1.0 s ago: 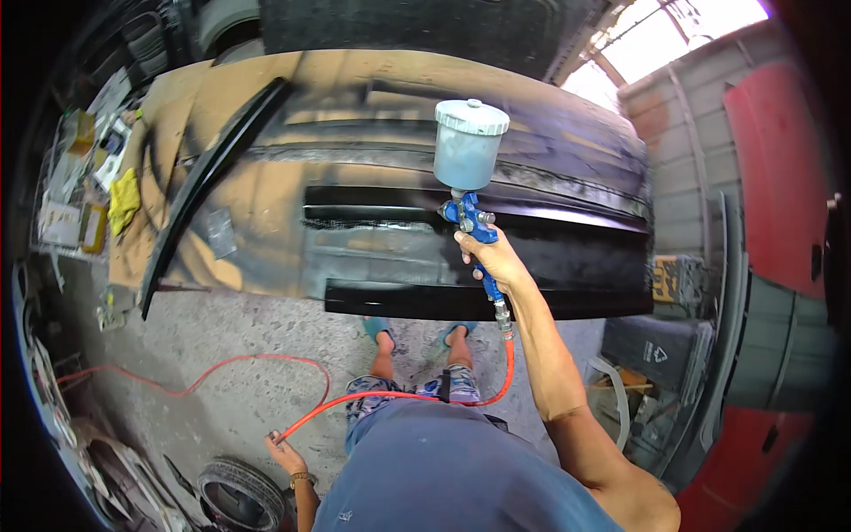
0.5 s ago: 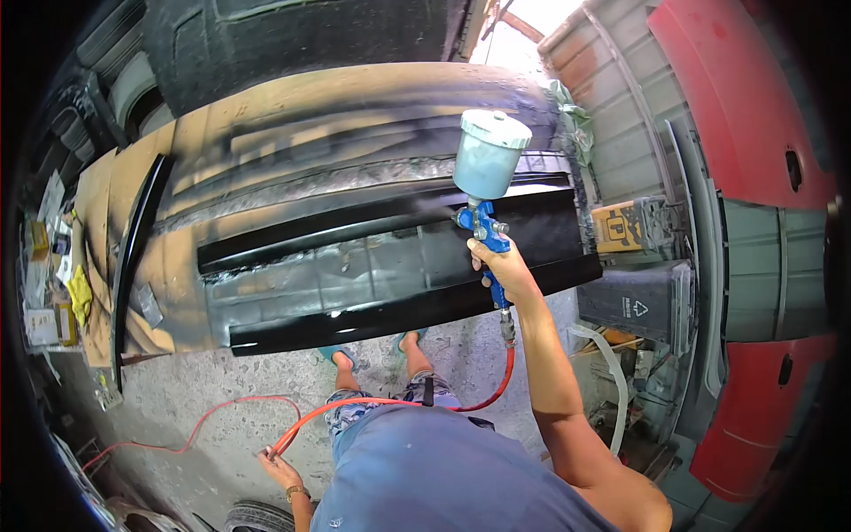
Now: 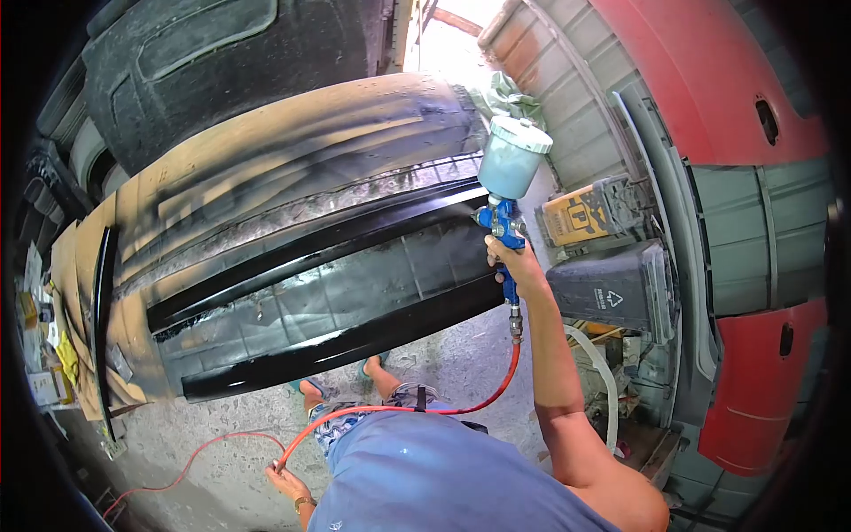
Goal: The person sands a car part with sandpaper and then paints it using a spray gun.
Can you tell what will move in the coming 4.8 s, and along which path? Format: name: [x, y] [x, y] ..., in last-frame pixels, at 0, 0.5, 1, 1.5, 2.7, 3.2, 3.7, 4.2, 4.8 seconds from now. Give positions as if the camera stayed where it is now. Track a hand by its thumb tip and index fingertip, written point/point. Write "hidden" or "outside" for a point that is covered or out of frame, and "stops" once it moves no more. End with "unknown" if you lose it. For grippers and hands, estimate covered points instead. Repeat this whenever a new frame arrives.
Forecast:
blue spray gun with paint cup: [501, 211] [549, 211] [344, 307] [158, 360] [336, 430] [218, 455] [236, 453] [429, 429] [603, 316]
red air hose: [348, 411] [318, 427] [290, 440] [246, 480] [271, 484] [248, 501] [246, 497] [297, 483] [370, 456]
right hand: [487, 240]/[495, 246] [533, 231]/[538, 237] [337, 336]/[344, 339] [166, 384]/[172, 386] [331, 448]/[339, 447] [223, 475]/[228, 470] [238, 471]/[245, 470] [413, 449]/[421, 448] [581, 329]/[581, 330]

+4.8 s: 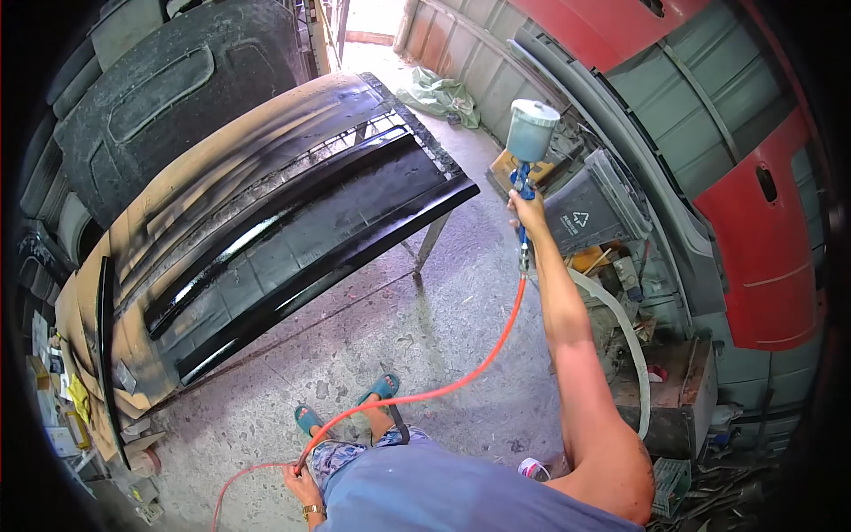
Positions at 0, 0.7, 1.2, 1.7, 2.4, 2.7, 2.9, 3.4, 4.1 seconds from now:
blue spray gun with paint cup: [523, 173] [372, 246] [181, 369] [107, 380] [363, 447] [452, 456] [507, 412] [594, 277] [559, 142]
red air hose: [366, 406] [305, 446] [249, 481] [240, 479] [211, 450] [334, 488] [366, 465] [419, 377] [441, 287]
left hand: [301, 465]/[300, 470] [254, 483]/[254, 483] [215, 494]/[215, 497] [216, 497]/[213, 498] unknown
right hand: [507, 191]/[510, 195] [368, 280]/[378, 279] [190, 395]/[197, 390] [116, 406]/[115, 385] [331, 449]/[340, 423] [421, 459]/[428, 435] [476, 417]/[479, 398] [580, 291]/[587, 284] [554, 160]/[554, 160]

